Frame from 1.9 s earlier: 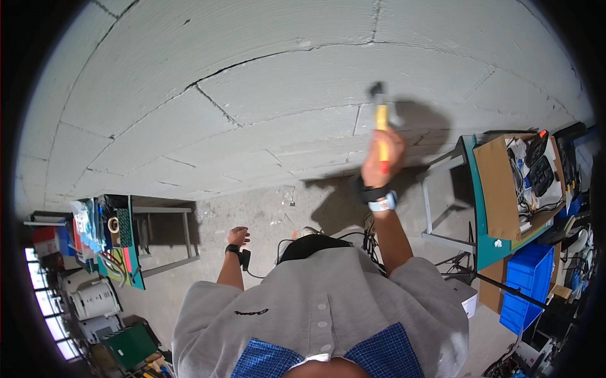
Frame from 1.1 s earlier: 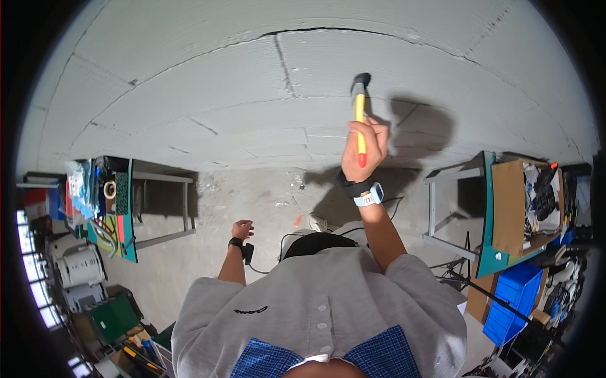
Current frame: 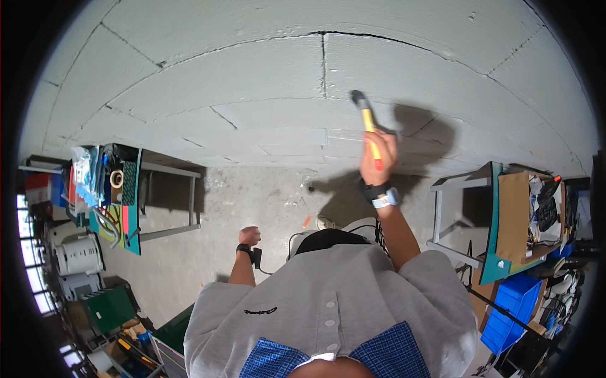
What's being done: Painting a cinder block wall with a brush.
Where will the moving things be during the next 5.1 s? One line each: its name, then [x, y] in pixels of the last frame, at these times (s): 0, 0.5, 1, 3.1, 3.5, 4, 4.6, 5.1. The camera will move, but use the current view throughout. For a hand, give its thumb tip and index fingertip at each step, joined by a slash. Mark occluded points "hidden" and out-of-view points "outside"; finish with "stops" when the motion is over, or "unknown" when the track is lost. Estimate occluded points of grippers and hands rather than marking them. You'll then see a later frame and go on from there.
yellow-handled paintbrush: [368, 126] [350, 127] [484, 157] [285, 97] [218, 101] [194, 98] [147, 112] [118, 122]
left hand: [257, 229]/[258, 226] [263, 213]/[266, 211] [310, 169]/[312, 159] [296, 98]/[285, 101] [229, 99]/[226, 100] [202, 94]/[199, 95] [151, 106]/[149, 110] [121, 113]/[122, 116]
right hand: [371, 137]/[370, 132] [355, 139]/[356, 133] [477, 159]/[478, 156] [433, 222]/[432, 218] [419, 228]/[418, 224] [411, 244]/[411, 241] unknown

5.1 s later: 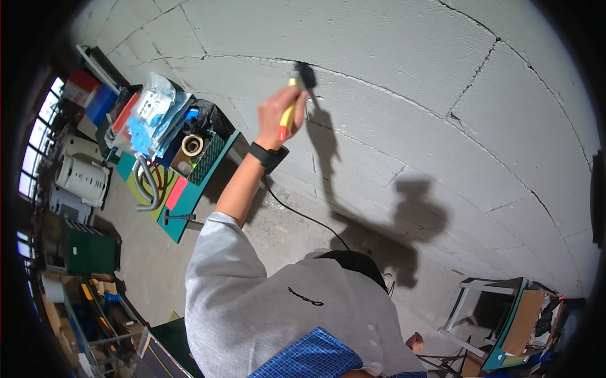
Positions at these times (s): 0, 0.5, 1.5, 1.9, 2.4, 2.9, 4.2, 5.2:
yellow-handled paintbrush: [292, 98] [284, 99] [483, 198] [476, 198] [448, 179] [413, 159] [298, 97] [462, 175]
left hand: [306, 92]/[302, 97] [296, 94]/[292, 97] [486, 201]/[484, 199] [482, 201]/[478, 200] [453, 186]/[452, 184] [419, 165]/[417, 162] [307, 97]/[307, 96] [473, 178]/[468, 180]

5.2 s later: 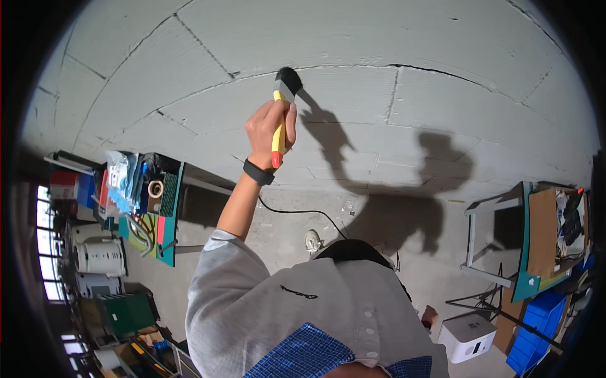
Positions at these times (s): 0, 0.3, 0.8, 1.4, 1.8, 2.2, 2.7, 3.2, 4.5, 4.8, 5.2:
yellow-handled paintbrush: [280, 112] [291, 111] [234, 119] [187, 132] [175, 139] [326, 125] [295, 112] [285, 118] [196, 136] [167, 150] [171, 151]
left hand: [299, 105]/[296, 110] [298, 111]/[290, 114] [240, 117]/[234, 121] [191, 131]/[187, 135] [178, 139]/[176, 144] [336, 128]/[326, 129] [306, 112]/[301, 114] [291, 119]/[284, 123] [199, 134]/[195, 137] [171, 144]/[170, 148] [177, 139]/[178, 142]
right hand: [425, 307]/[424, 306] [438, 286]/[437, 283] [426, 288]/[426, 286] [422, 274]/[423, 273] [424, 275]/[424, 276] [425, 302]/[425, 300] [422, 316]/[422, 315] [434, 277]/[433, 275] [422, 279]/[422, 277] [418, 279]/[418, 276] [424, 274]/[424, 271]

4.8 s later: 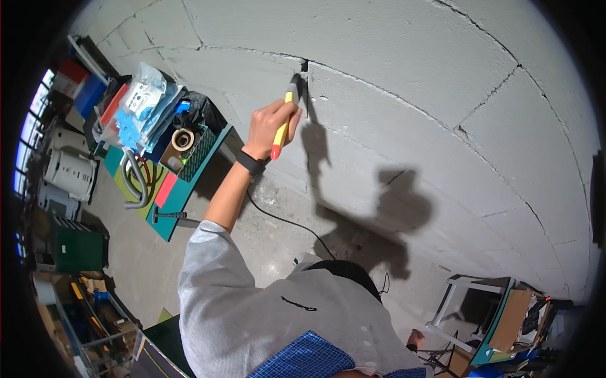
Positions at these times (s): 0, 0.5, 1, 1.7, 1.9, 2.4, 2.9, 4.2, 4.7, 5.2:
yellow-handled paintbrush: [287, 111] [302, 120] [477, 219] [467, 207] [426, 175] [420, 172] [386, 152] [449, 215] [467, 211] [447, 206]
left hand: [300, 109]/[294, 112] [322, 113]/[317, 115] [477, 224]/[474, 221] [471, 209]/[467, 207] [434, 177]/[432, 177] [426, 173]/[423, 172] [388, 153]/[381, 153] [452, 221]/[449, 219] [469, 214]/[465, 212] [450, 210]/[447, 207]
right hand: [413, 329]/[412, 327] [418, 326]/[418, 323] [376, 369]/[374, 368] [425, 332]/[424, 329] [415, 333]/[413, 332] [414, 332]/[412, 329] [397, 327]/[396, 326] [397, 352]/[396, 349] [378, 367]/[376, 365] [417, 333]/[417, 329]

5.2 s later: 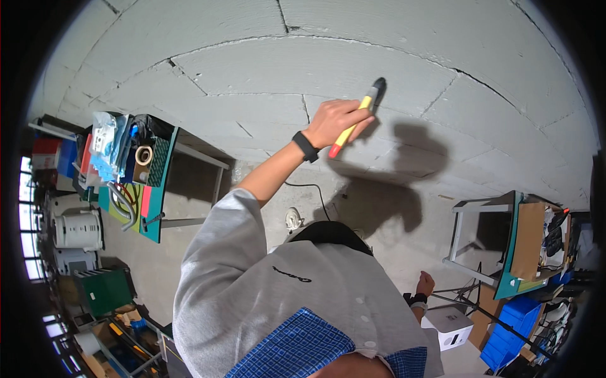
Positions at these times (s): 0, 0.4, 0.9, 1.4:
yellow-handled paintbrush: [360, 113] [258, 97] [276, 99] [207, 103]
left hand: [366, 116]/[360, 115] [268, 94]/[264, 97] [281, 99]/[273, 102] [213, 99]/[208, 102]
right hand: [422, 273]/[421, 269] [411, 288]/[411, 286] [419, 265]/[418, 261] [408, 265]/[408, 262]

